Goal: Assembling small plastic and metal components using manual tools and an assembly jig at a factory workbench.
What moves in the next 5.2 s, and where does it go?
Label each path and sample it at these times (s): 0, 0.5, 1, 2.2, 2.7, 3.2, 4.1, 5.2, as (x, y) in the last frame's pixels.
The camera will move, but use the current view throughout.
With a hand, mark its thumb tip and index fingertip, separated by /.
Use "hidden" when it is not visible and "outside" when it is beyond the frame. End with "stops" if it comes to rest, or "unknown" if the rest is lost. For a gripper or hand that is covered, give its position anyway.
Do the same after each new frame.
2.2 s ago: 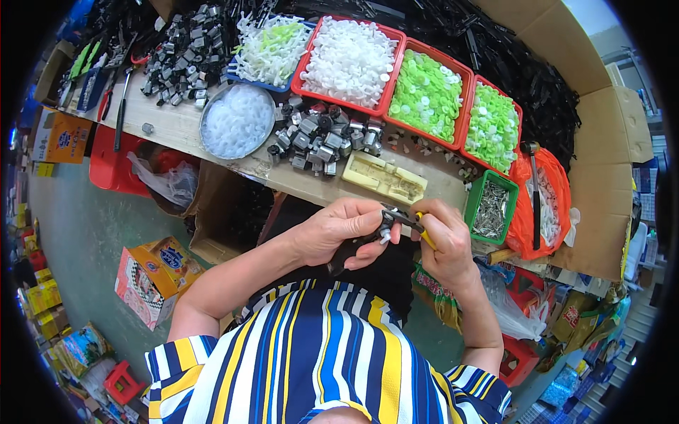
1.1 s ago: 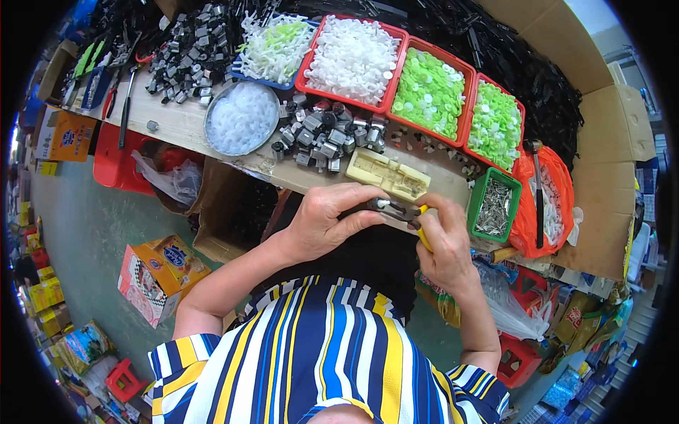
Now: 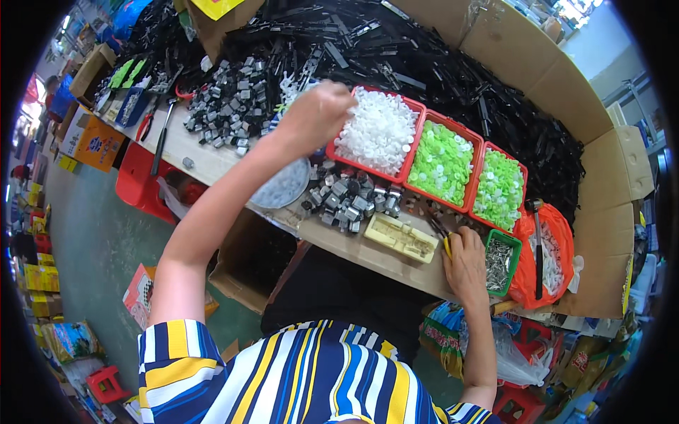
long black plastic chassis: hidden hidden (409, 242) (396, 235) stops
small metal motor: hidden hidden hidden (393, 199) (396, 223) (382, 224) (382, 226) hidden
left hand: (348, 115)/(349, 106) (347, 73)/(346, 69) (389, 257)/(392, 249) (363, 216)/(377, 202) (390, 230)/(396, 207) (367, 226)/(371, 214) (361, 240)/(380, 226) (373, 251)/(387, 229)
right hand: (446, 253)/(454, 237) (443, 262)/(452, 241) (415, 260)/(415, 249) (390, 212)/(396, 188) (392, 232)/(397, 209) (384, 232)/(392, 221) (386, 234)/(391, 222) (396, 235)/(403, 221)

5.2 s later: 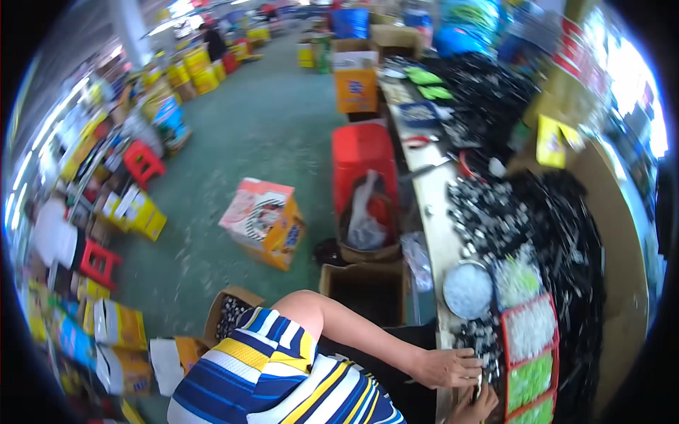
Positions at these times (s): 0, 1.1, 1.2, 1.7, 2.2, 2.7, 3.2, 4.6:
white plastic gear: hidden hidden hidden hidden hidden (525, 343) (487, 395) (470, 392)
thin metal axle pin: hidden hidden hidden hidden hidden hidden (484, 406) (470, 395)
left hand: (449, 381)/(474, 378) (427, 328)/(443, 319) (456, 332)/(475, 327) (522, 338)/(531, 337) (528, 333)/(531, 331) (525, 343)/(523, 342) (489, 389)/(490, 391) (464, 396)/(475, 388)
right hand: (471, 386)/(482, 383) (476, 414)/(487, 408) outside outside outside outside (477, 412)/(484, 414) (471, 395)/(476, 395)

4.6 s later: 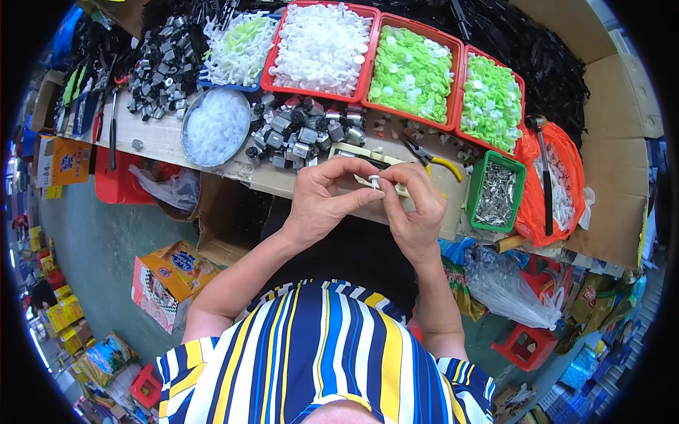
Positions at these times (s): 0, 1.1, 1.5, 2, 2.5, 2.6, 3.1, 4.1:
white plastic gear: (375, 181) (363, 167) (363, 165) hidden hidden hidden hidden hidden
green plastic gear: hidden hidden hidden hidden hidden hidden (414, 62) (403, 166)
left hand: (374, 194)/(375, 170) (352, 194)/(358, 172) (356, 192)/(361, 171) (354, 190)/(357, 171) (396, 93)/(397, 84) (397, 70)/(399, 63) (412, 62)/(414, 58) (397, 170)/(401, 157)
right hand: (382, 181)/(386, 176) (373, 167)/(376, 158) (376, 167)/(376, 159) (406, 170)/(410, 161) (502, 197)/(505, 192) (502, 195)/(504, 192) (497, 191)/(500, 191) (493, 184)/(496, 181)

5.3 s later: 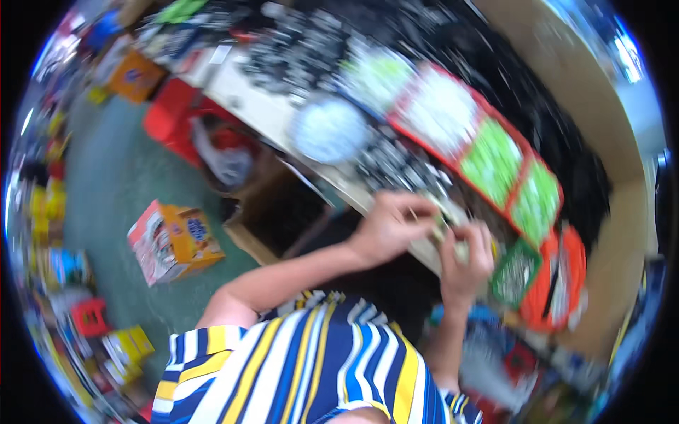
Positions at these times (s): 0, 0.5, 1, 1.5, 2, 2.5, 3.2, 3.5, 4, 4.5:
green plastic gear: (438, 219) (455, 238) (454, 237) (453, 241) hidden hidden hidden hidden hidden hidden
left hand: (434, 224)/(436, 215) (448, 240)/(454, 231) (445, 236)/(452, 230) (447, 246)/(455, 231) (432, 242)/(444, 231) (437, 246)/(445, 234) (438, 236)/(446, 225) (442, 234)/(447, 223) (430, 233)/(433, 226) (525, 201)/(528, 194)
right hand: (448, 234)/(455, 235) (456, 249)/(464, 249) (458, 242)/(466, 237) (455, 247)/(461, 243) (454, 232)/(457, 228) (456, 237)/(463, 225) (455, 226)/(461, 219) (459, 226)/(465, 217) (521, 288)/(531, 277) (510, 298)/(517, 295)

